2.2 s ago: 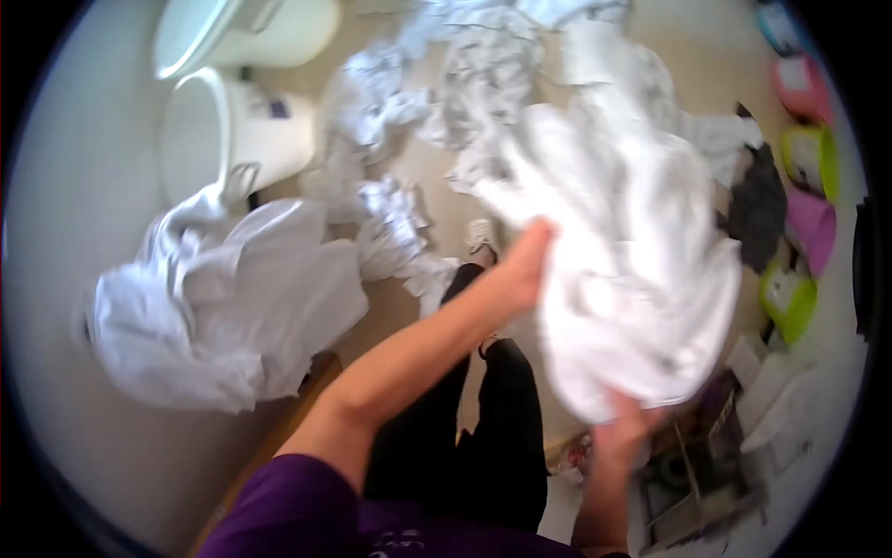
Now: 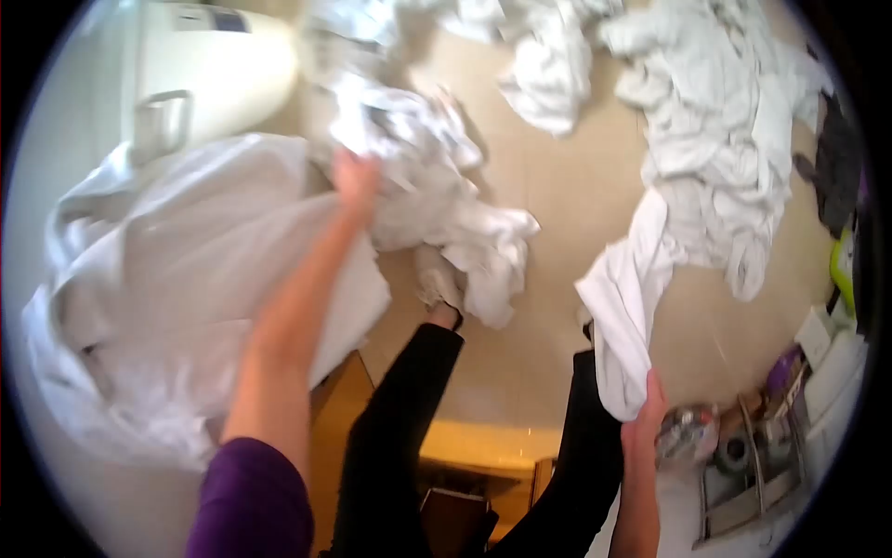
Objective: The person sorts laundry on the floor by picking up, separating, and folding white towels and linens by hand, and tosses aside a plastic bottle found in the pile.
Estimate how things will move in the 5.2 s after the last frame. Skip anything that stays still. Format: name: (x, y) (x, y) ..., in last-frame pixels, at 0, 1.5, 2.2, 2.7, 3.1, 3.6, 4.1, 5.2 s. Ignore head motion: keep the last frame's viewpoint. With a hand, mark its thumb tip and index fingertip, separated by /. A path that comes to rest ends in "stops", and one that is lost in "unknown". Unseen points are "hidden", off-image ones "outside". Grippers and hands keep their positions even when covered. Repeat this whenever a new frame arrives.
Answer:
bundle of white linens: (711, 167) (711, 167) (711, 167) (711, 167) (711, 167) (711, 167) (711, 167) (677, 103)
bunch of white hand towels: (624, 307) (358, 152) (457, 128) (545, 250) (665, 243) (698, 321) (653, 347) (563, 303)
crumpled white cloth: (397, 139) (420, 22) stops
left hand: (379, 162)/(368, 161) (361, 260)/(384, 235) (442, 380)/(470, 349) (522, 421)/(519, 399) (576, 442)/(565, 451) (606, 557)/(571, 483) (634, 505)/(572, 461) (523, 522)/(487, 504)
right hand: (653, 370)/(644, 363) (333, 19)/(364, 14) outside outside outside/(664, 545) (780, 370)/(771, 369) (786, 145)/(791, 139) (637, 69)/(645, 81)

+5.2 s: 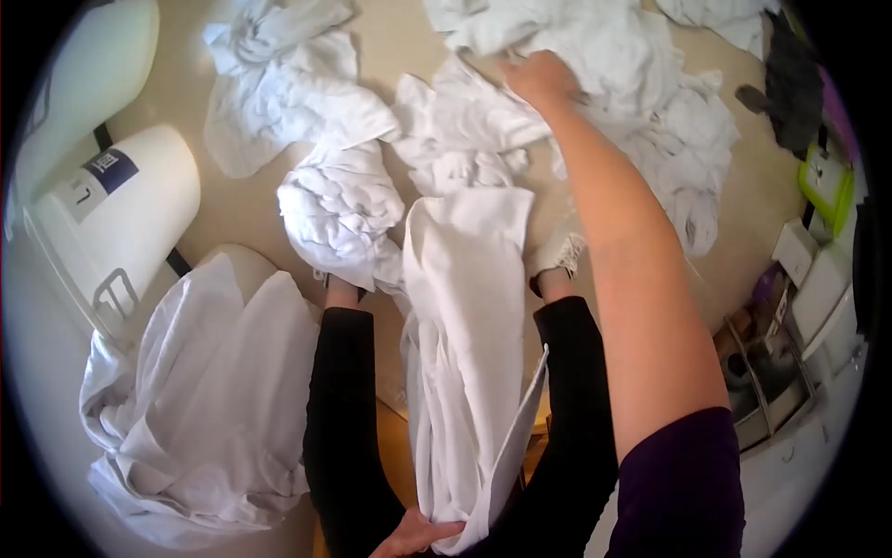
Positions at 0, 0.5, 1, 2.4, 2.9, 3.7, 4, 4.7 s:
bundle of white linens: (592, 56) (682, 197) (740, 197) hidden (608, 118) (608, 118) (608, 118) (588, 146)
bunch of white hand towels: (467, 363) (441, 476) outside hidden hidden hidden hidden hidden
left hand: (465, 528)/(451, 510) outside/(427, 547) outside unknown
right hand: (519, 68)/(534, 75) (786, 392)/(774, 412) unknown

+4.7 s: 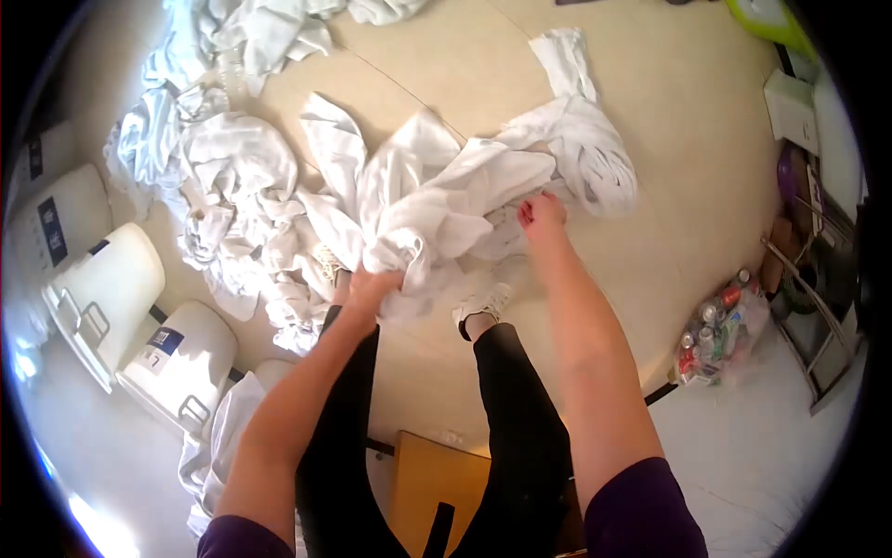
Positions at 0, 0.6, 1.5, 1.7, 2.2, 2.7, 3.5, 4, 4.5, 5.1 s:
clear plastic bottle: hidden hidden (216, 67) (216, 67) (216, 67) (216, 67) (216, 67) (184, 49) hidden hidden
bundle of white linens: (411, 202) (496, 381) (541, 150) stops
bunch of white towels: hidden hidden outside outside (128, 68) (223, 45) (187, 89) (197, 84) hidden hidden
crumpled white pillowcase: hidden hidden (201, 25) (201, 25) (201, 25) (201, 25) outside (175, 9) stops
twisted white towel: (581, 139) (591, 158) hidden hidden hidden hidden hidden hidden hidden hidden
left hand: (406, 279)/(395, 259) (454, 469)/(474, 442) (289, 173)/(298, 162) (227, 102)/(254, 103) (93, 59)/(149, 50) (186, 54)/(226, 46) (153, 89)/(196, 88) (178, 93)/(210, 80) unknown
right hand: (527, 190)/(533, 192) (635, 183)/(630, 177) outside outside outside outside outside (173, 65)/(195, 36) unknown

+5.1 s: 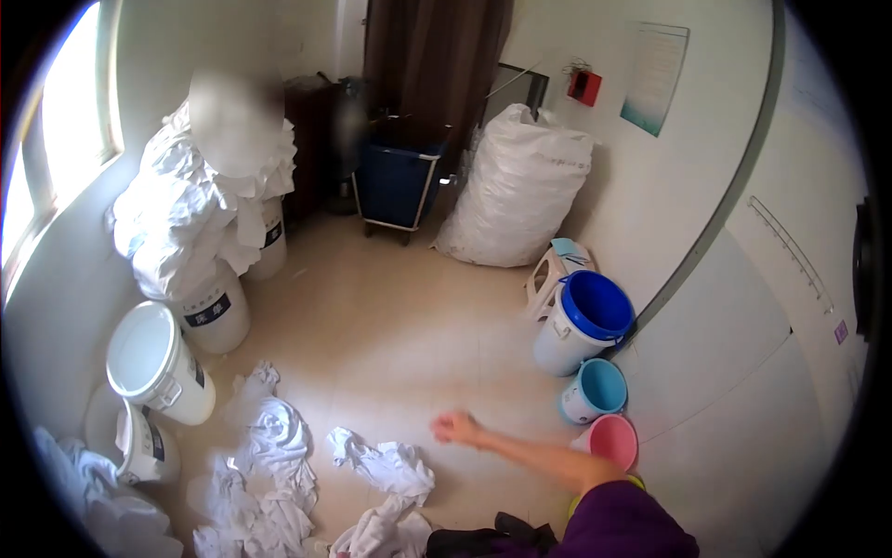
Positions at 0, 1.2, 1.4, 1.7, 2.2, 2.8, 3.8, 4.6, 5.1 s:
bunch of white towels: hidden (263, 507) (290, 507) (274, 493) (323, 493) (303, 494) (315, 514) (251, 524) (248, 515)
left hand: (339, 546)/(349, 540) (291, 521)/(274, 510) (306, 519)/(303, 512) (280, 497)/(285, 494) (319, 504)/(340, 502) (303, 501)/(312, 506) (327, 524)/(343, 528) (265, 535)/(282, 528) (255, 523)/(272, 525)
right hand: (431, 428)/(432, 432) (269, 452)/(273, 445) (267, 428)/(279, 425) (288, 463)/(286, 460) (272, 438)/(262, 433) (250, 404)/(246, 396) (258, 439)/(268, 437) (267, 530)/(258, 532) (284, 499)/(277, 489)

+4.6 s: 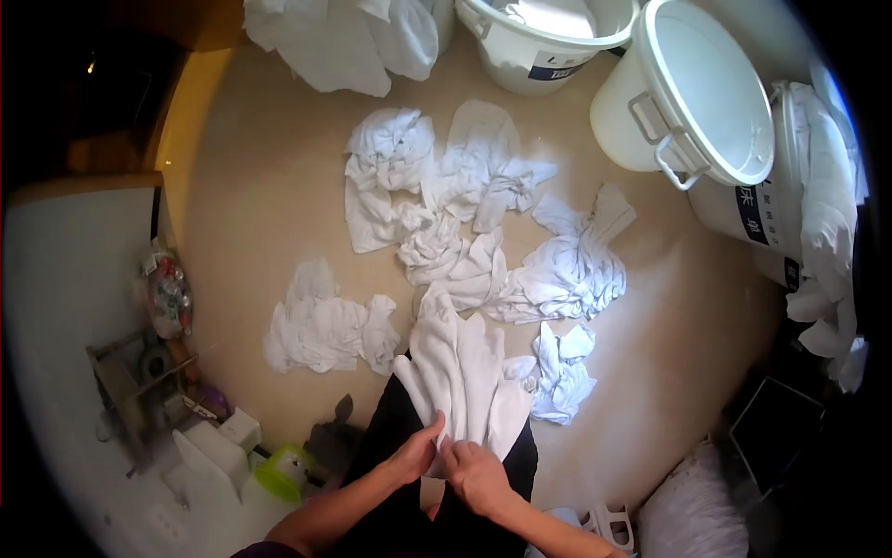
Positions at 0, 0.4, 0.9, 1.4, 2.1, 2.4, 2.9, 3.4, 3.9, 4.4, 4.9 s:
bunch of white towels: (460, 377) (477, 384) (499, 385) outside hidden hidden hidden hidden hidden hidden hidden
bunch of small white towels: hidden hidden hidden hidden (490, 274) (491, 344) (509, 280) (505, 315) (511, 413) (400, 418) (309, 414)
left hand: (443, 418)/(458, 422) (465, 430)/(462, 426) (445, 415)/(460, 379) outside (477, 283)/(483, 247) (488, 349)/(481, 325) (450, 231)/(443, 212) (488, 326)/(478, 313) (505, 445)/(500, 446) (375, 440)/(368, 436) (322, 425)/(324, 420)
right hand: (455, 467)/(447, 439) (506, 486)/(522, 475) (512, 464)/(515, 458) (498, 435)/(501, 430) (540, 291)/(539, 274) (517, 351)/(524, 334) (541, 325)/(550, 315) (530, 350)/(536, 343) (579, 417)/(579, 411) (483, 421)/(481, 416) (288, 366)/(292, 362)

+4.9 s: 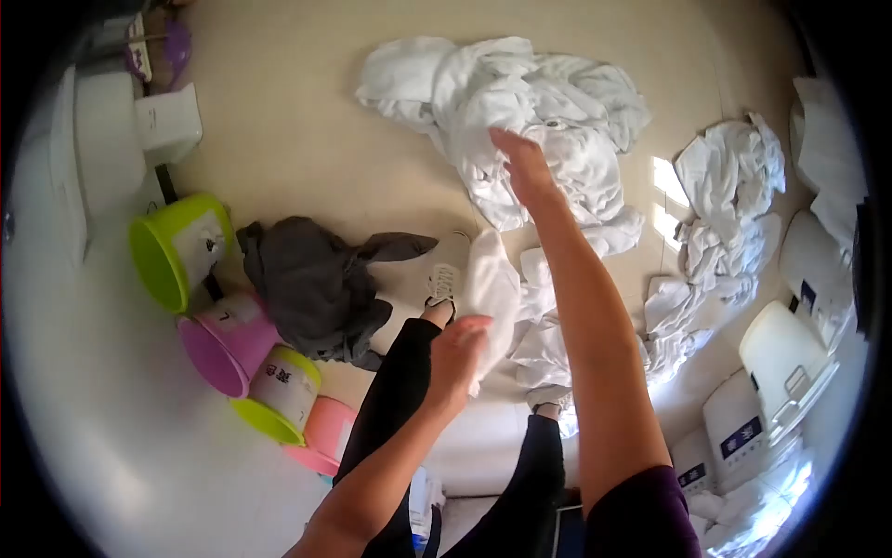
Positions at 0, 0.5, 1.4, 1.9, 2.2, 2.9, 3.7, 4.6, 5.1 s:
bunch of small white towels: (491, 300) (525, 353) (531, 420) (535, 443) (569, 425) (538, 454) (499, 467) (458, 451) (484, 430)
left hand: (482, 335)/(490, 324) (512, 460)/(516, 455) (463, 528)/(488, 524) (528, 476)/(529, 466) (548, 442)/(546, 448) (533, 481)/(531, 473) (481, 508)/(480, 497) (439, 476)/(438, 475) (469, 471)/(465, 456)
right hand: (499, 149)/(489, 141) (493, 144)/(491, 121) (612, 299)/(633, 288) (651, 352)/(659, 344) (548, 484)/(543, 477) (692, 376)/(698, 377) (558, 324)/(575, 312) (578, 404)/(587, 400) (549, 435)/(552, 428)

